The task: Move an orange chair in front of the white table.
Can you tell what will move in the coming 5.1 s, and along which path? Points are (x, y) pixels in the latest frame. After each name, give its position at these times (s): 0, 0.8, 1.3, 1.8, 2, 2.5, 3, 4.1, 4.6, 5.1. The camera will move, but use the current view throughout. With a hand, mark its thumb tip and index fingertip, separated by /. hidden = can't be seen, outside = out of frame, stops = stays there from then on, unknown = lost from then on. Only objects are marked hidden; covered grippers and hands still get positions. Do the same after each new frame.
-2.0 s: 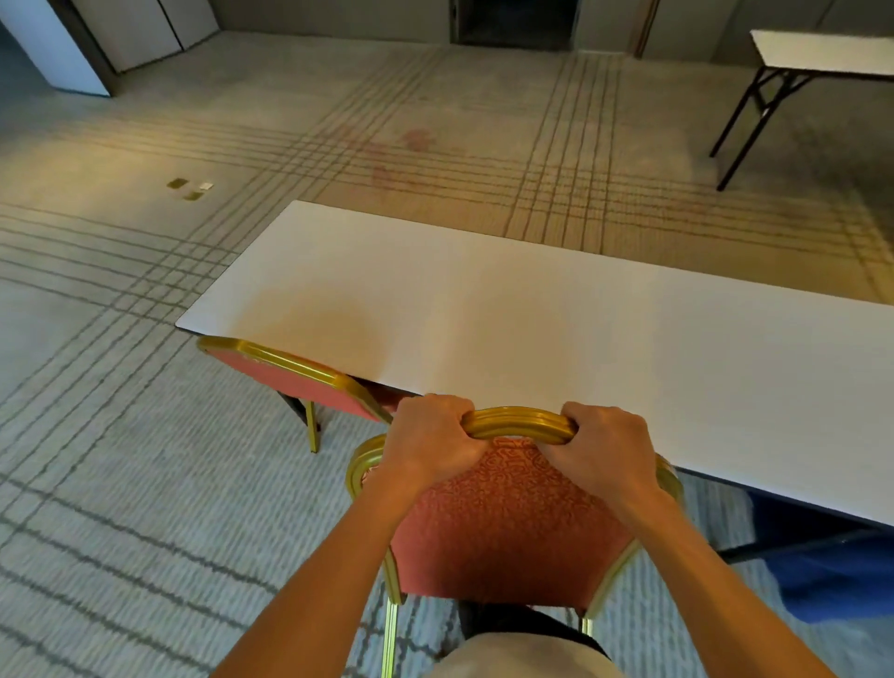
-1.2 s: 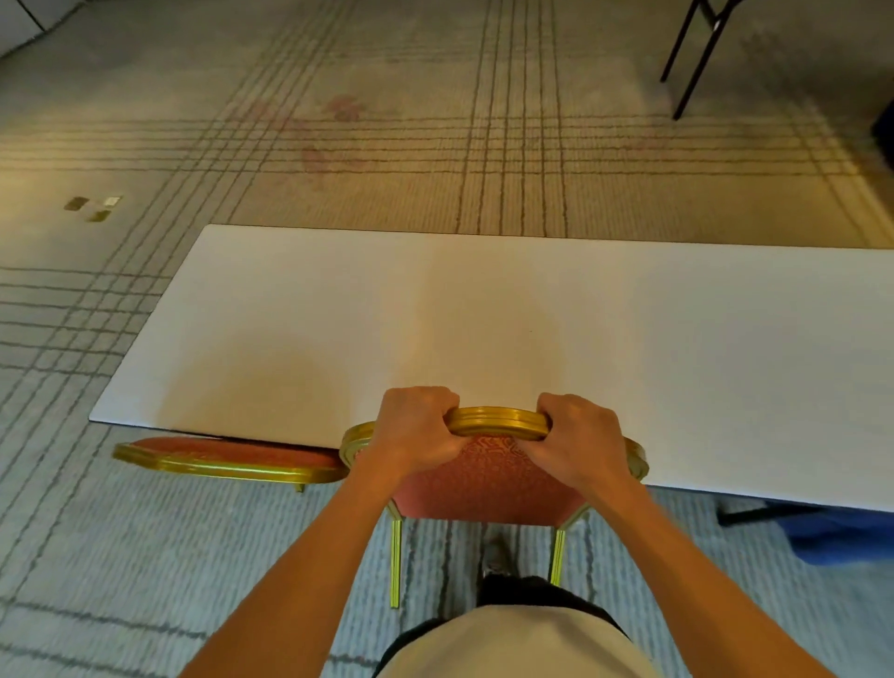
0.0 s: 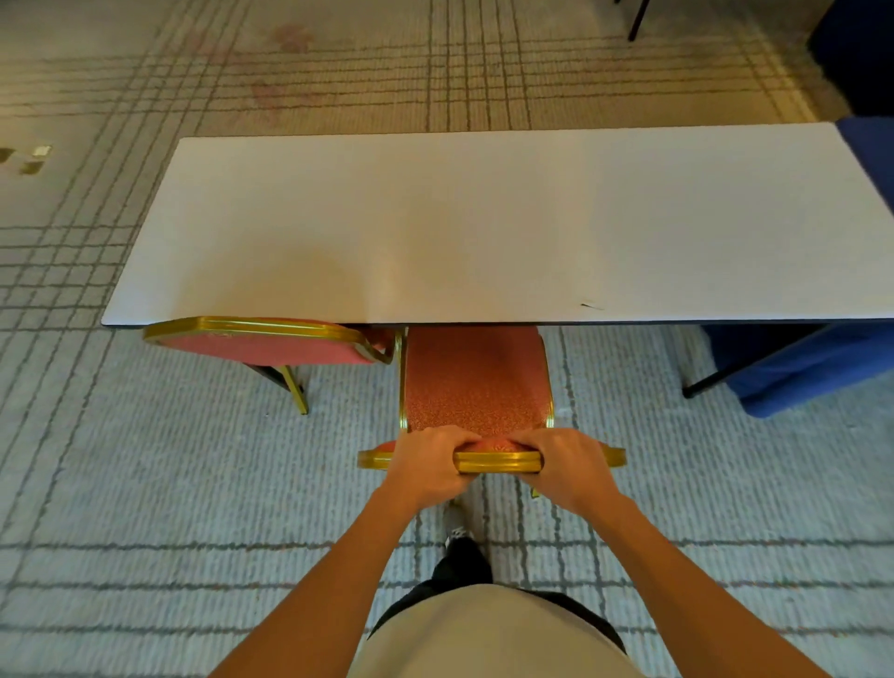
orange chair with gold frame: (479, 405) (489, 462) (484, 438) (477, 397) (477, 379) (489, 342) (490, 341) (487, 336) (489, 337) (476, 339)
left hand: (483, 460)/(487, 434) (468, 561)/(477, 547) (452, 494)/(469, 496) (450, 425)/(454, 418) (454, 388)/(454, 384) (464, 326)/(466, 321) (467, 323)/(470, 318) (465, 321)/(461, 311) (465, 308)/(476, 317) (495, 316)/(511, 335)
right hand: (508, 462)/(503, 440) (530, 590)/(521, 587) (534, 496)/(507, 509) (511, 427)/(502, 429) (511, 387)/(504, 389) (521, 320)/(510, 324) (521, 314)/(512, 321) (516, 310)/(510, 315) (520, 308)/(510, 320) (607, 338)/(578, 340)

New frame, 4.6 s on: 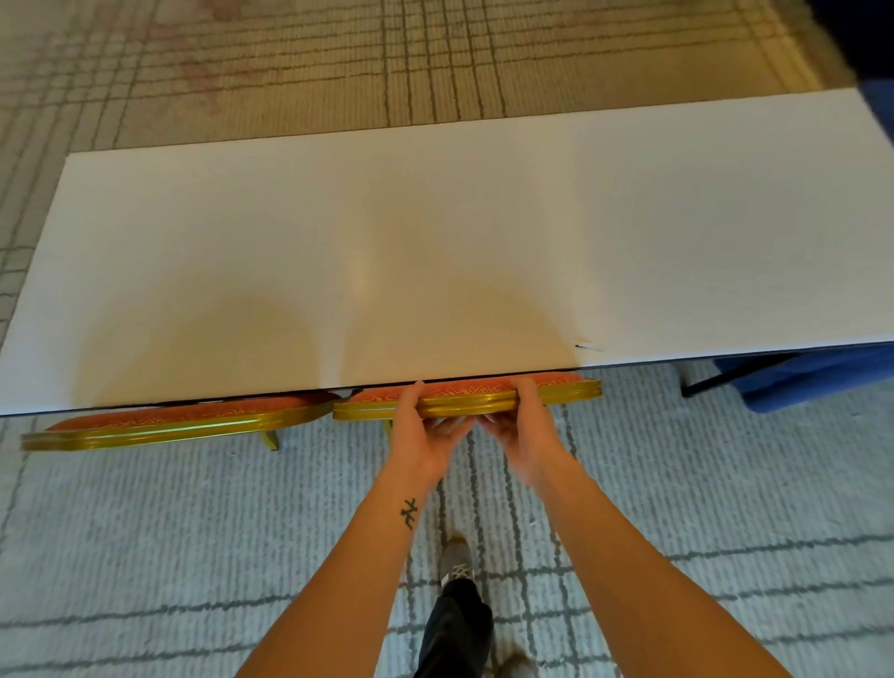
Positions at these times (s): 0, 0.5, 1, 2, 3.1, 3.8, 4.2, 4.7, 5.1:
orange chair with gold frame: (468, 397) (458, 379) stops
left hand: (433, 383)/(449, 390) (470, 415)/(494, 423) outside unknown
right hand: (502, 378)/(491, 386) (620, 440)/(581, 431) outside unknown

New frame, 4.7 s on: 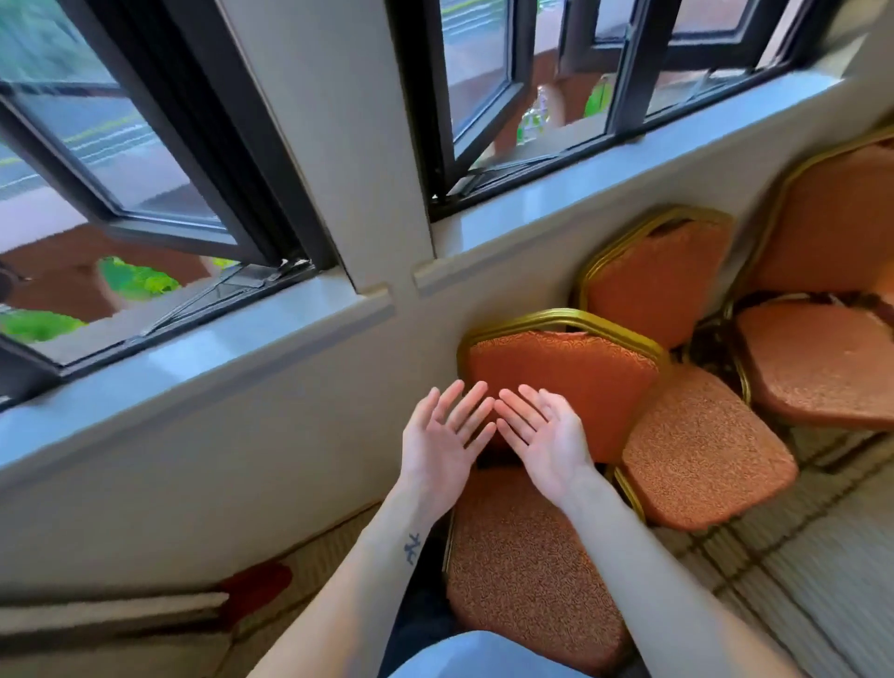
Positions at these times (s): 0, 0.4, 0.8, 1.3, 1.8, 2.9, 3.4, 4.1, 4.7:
orange chair with gold frame: (545, 482) (545, 482) (545, 482) (538, 460) (533, 496) (514, 631) (512, 665) outside outside
left hand: (440, 393)/(462, 387) (456, 315)/(478, 319) (464, 297)/(486, 305) (464, 302)/(487, 312) (504, 312)/(529, 326) (580, 655)/outside outside outside outside
right hand: (543, 393)/(519, 388) (544, 325)/(534, 330) (540, 324)/(535, 325) (544, 327)/(538, 326) (553, 377)/(537, 366) outside/(531, 665) outside outside outside

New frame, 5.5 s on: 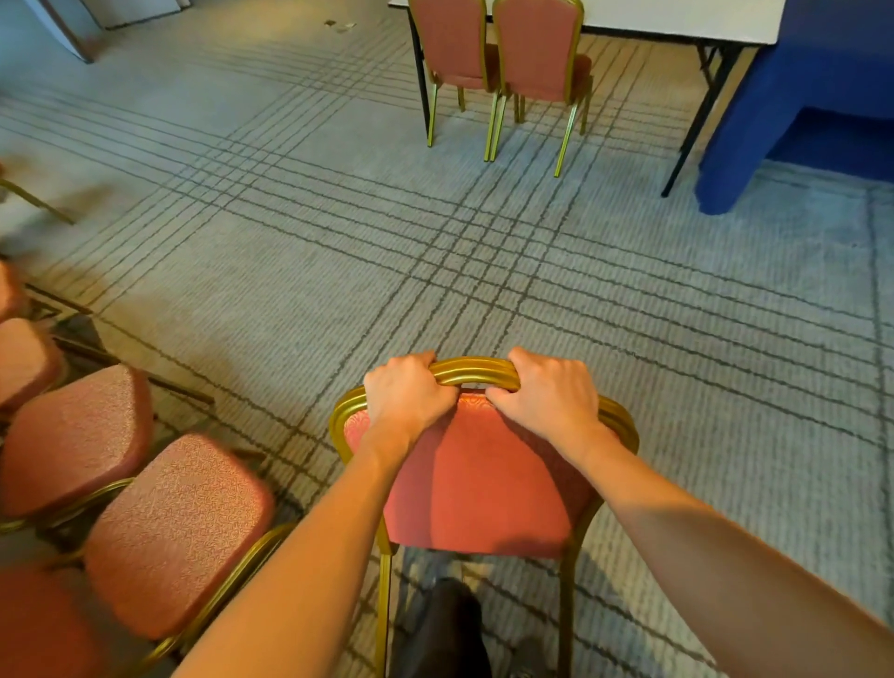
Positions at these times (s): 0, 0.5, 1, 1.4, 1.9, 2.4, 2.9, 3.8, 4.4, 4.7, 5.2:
orange chair with gold frame: (482, 482) (476, 356) (505, 246) (559, 154) (572, 97) (594, 38) outside outside outside outside outside
left hand: (447, 386)/(432, 383) (467, 275)/(452, 281) (505, 190)/(487, 188) (556, 108)/(539, 102) (568, 61)/(555, 58) (597, 7)/(584, 1) outside outside outside outside outside
right hand: (485, 384)/(516, 373) (490, 274)/(517, 279) (534, 189)/(560, 200) (585, 119)/(605, 116) (597, 65)/(615, 59) (623, 3)/(637, 12) outside outside outside outside outside

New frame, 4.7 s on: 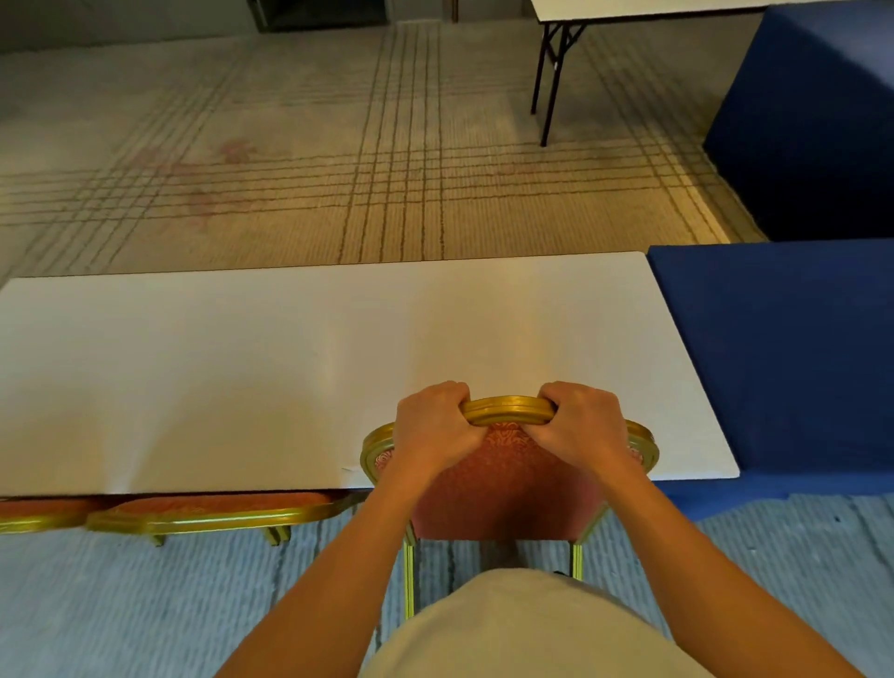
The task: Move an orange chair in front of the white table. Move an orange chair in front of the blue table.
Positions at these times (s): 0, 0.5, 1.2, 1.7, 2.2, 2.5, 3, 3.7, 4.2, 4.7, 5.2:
orange chair with gold frame: (503, 482) (500, 543) (505, 668) outside outside outside outside (504, 547) (509, 505) (510, 514) (520, 566)
left hand: (484, 414)/(463, 419) (483, 477)/(466, 478) outside outside outside outside outside (475, 546)/(481, 533) (476, 488)/(486, 484) (466, 490)/(490, 511) (524, 607)/(533, 602)
right hand: (519, 410)/(545, 419) (521, 478)/(547, 482) outside outside outside outside outside (554, 537)/(537, 542) (549, 491)/(536, 490) (565, 500)/(541, 513) (668, 637)/(616, 617)

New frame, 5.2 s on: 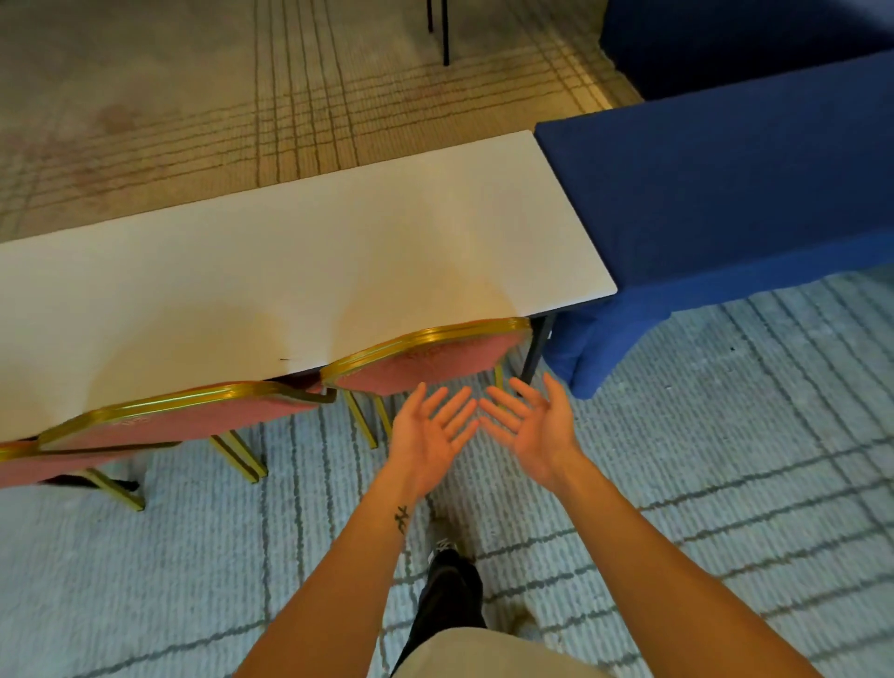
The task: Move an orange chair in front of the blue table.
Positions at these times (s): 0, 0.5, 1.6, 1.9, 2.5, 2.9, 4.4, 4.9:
left hand: (428, 384)/(444, 393) (566, 409)/(588, 424) outside unknown
right hand: (539, 376)/(509, 386) (716, 472)/(661, 447) outside unknown

